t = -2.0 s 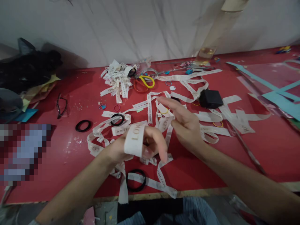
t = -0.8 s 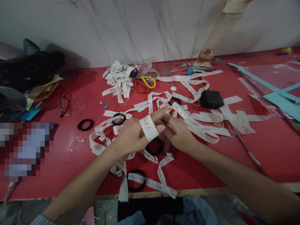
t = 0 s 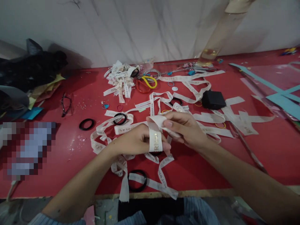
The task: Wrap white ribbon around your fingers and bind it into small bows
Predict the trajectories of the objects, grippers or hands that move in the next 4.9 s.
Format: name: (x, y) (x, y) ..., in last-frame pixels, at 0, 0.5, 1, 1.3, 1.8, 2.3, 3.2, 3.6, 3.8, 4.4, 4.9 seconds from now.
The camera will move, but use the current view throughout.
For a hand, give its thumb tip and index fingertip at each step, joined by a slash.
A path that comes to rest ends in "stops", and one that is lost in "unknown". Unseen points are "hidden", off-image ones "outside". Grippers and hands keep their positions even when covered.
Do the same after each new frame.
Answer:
white ribbon with gold lettering: (156, 134) (137, 123) (133, 120) (134, 119) (149, 135) (147, 120) (156, 129) (148, 119) (150, 120) (154, 126) (156, 118)
left hand: (169, 150)/(167, 155) (153, 120)/(155, 139) (148, 113)/(154, 130) (151, 113)/(155, 131) (165, 143)/(172, 151) (157, 118)/(160, 117) (162, 133)/(167, 113) (151, 124)/(151, 112) (151, 128)/(152, 117) (149, 131)/(149, 131) (145, 130)/(147, 133)
right hand: (163, 122)/(160, 126) (157, 128)/(149, 120) (166, 116)/(161, 112) (161, 121)/(154, 113) (155, 124)/(150, 126) (153, 130)/(154, 132) (157, 147)/(157, 137) (151, 131)/(155, 115) (151, 132)/(153, 127) (153, 135)/(152, 129) (172, 113)/(177, 115)

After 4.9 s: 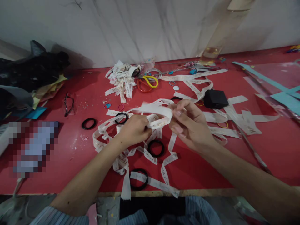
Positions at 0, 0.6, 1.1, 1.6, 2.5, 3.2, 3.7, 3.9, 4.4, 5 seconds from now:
white ribbon with gold lettering: (157, 117) (155, 118) (152, 119) (150, 120) (152, 120) (137, 113) (134, 111) stops
small yellow rubber band: hidden hidden hidden hidden hidden hidden hidden (165, 113) (167, 113) (168, 119)
left hand: (146, 129)/(148, 132) (146, 124)/(147, 127) (150, 123)/(160, 121) (147, 125)/(161, 120) (165, 127)/(160, 127) (146, 104)/(144, 115) (142, 102)/(143, 116) (141, 101)/(143, 116) (142, 102)/(147, 117) (142, 102)/(144, 117)
right hand: (172, 112)/(177, 114) (158, 119)/(160, 113) (157, 122)/(158, 114) (155, 124)/(158, 120) (163, 114)/(165, 111) (165, 117)/(160, 114) (170, 119)/(162, 112) (173, 118)/(165, 110) (178, 119)/(172, 116) (176, 123)/(170, 125)

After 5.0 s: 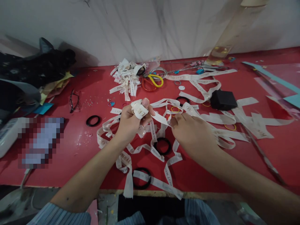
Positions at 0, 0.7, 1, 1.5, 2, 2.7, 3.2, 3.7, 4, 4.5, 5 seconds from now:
white ribbon with gold lettering: (140, 109) (140, 110) (141, 111) (142, 111) (152, 115) (153, 116) (154, 117) (154, 121) (153, 122) (151, 120) (145, 115)
small yellow rubber band: (173, 119) (175, 127) (172, 129) hidden hidden hidden (167, 113) (170, 118) (163, 123) (179, 115) (164, 122)
left hand: (148, 100)/(149, 116) (149, 100)/(149, 117) (150, 101)/(150, 117) (154, 103)/(145, 119) (151, 117)/(148, 123) (156, 118)/(162, 118) (164, 121)/(163, 125) (169, 125)/(165, 128) (168, 126)/(164, 131) (168, 123)/(167, 119) (160, 110)/(163, 97)
right hand: (182, 123)/(175, 125) (181, 129)/(182, 130) (178, 128)/(178, 130) (165, 120)/(165, 119) (163, 120)/(160, 112) (168, 116)/(164, 112) (172, 120)/(162, 119) (171, 123)/(168, 123) (166, 126)/(164, 114) (178, 120)/(182, 122) (169, 116)/(164, 114)

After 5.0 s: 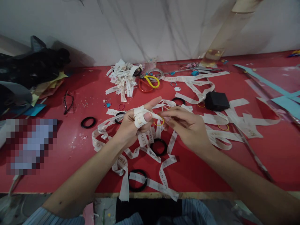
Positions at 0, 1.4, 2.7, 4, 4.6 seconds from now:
white ribbon with gold lettering: (141, 117) (145, 117) (147, 117) (146, 116) (148, 118)
small yellow rubber band: (159, 123) (157, 112) (151, 117) (148, 108) (153, 111)
left hand: (155, 112)/(159, 98) (159, 114)/(159, 103) (151, 103)/(157, 110) (147, 100)/(158, 107) (151, 101)/(169, 109)
right hand: (164, 118)/(160, 115) (169, 123)/(161, 126) (159, 130)/(147, 127) (156, 124)/(158, 124) (153, 132)/(149, 129)

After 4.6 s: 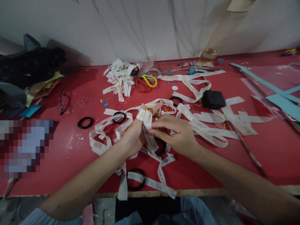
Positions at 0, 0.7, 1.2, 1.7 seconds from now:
small yellow rubber band: (150, 110) (154, 110) stops
left hand: (148, 100)/(166, 108) (151, 104)/(165, 106) (155, 106)/(168, 108) (154, 106)/(166, 110)
right hand: (150, 131)/(147, 128) (154, 128)/(149, 123) (156, 124)/(157, 130) (156, 122)/(156, 126)

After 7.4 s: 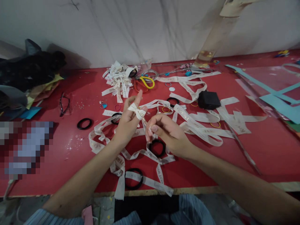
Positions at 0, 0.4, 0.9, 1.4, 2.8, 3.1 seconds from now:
white ribbon with gold lettering: (137, 112) (144, 121) (148, 123) (148, 123) (155, 114) (152, 116)
small yellow rubber band: (138, 112) (150, 118) (156, 120) (157, 120) hidden hidden
left hand: (146, 107)/(145, 93) (156, 121)/(163, 103) (158, 124)/(168, 109) (159, 126)/(167, 107) (153, 118)/(156, 106) (150, 116)/(156, 113)
right hand: (152, 126)/(152, 129) (154, 117)/(151, 118) (150, 122)/(152, 128) (151, 121)/(153, 126) (154, 118)/(159, 120) (153, 117)/(159, 114)

